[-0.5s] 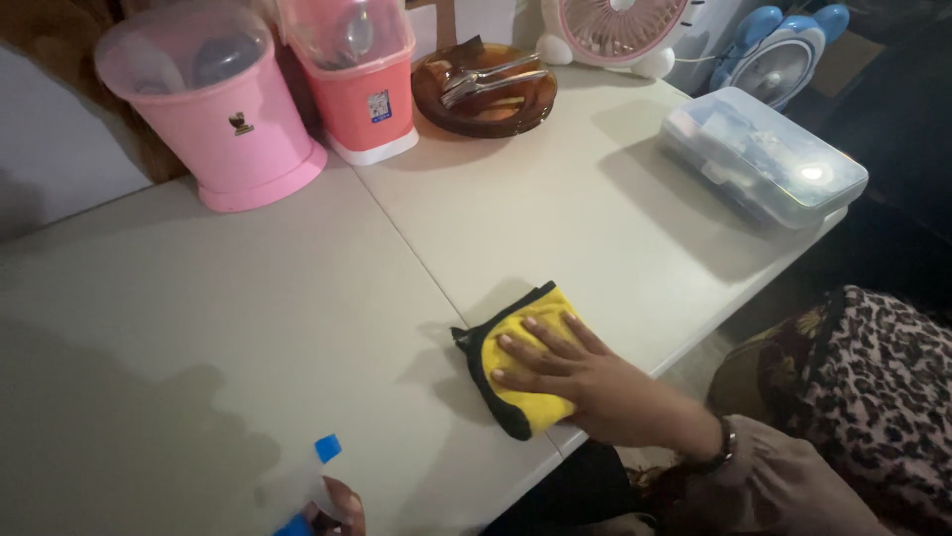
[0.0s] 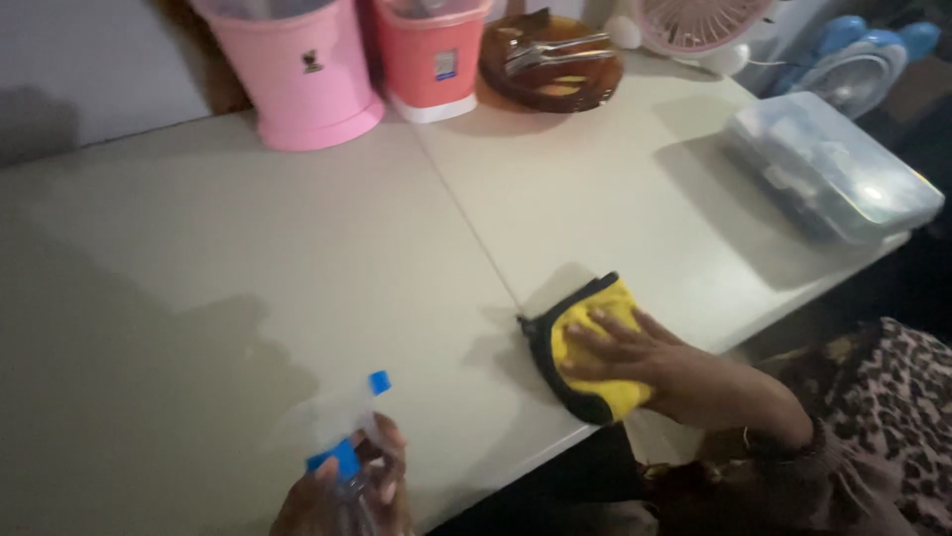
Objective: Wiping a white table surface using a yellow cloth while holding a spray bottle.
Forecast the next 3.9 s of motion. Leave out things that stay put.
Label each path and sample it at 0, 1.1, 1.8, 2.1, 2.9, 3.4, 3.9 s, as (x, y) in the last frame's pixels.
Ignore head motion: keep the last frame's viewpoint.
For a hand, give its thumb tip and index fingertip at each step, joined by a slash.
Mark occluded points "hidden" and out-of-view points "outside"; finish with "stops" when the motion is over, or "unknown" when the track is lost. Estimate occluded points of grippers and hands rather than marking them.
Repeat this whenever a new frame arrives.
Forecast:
yellow cloth with black trim: (589, 350) (546, 373) (522, 344) (485, 303) (443, 331) (450, 300) (470, 318)
clear spray bottle with blue nozzle: hidden (345, 482) (337, 475) (326, 473) (328, 473) (332, 476) (335, 470)
right hand: (630, 411)/(554, 376) (612, 405)/(506, 397) (573, 389)/(493, 376) (525, 344)/(450, 333) (504, 358)/(412, 354) (482, 348)/(407, 327) (513, 361)/(438, 351)

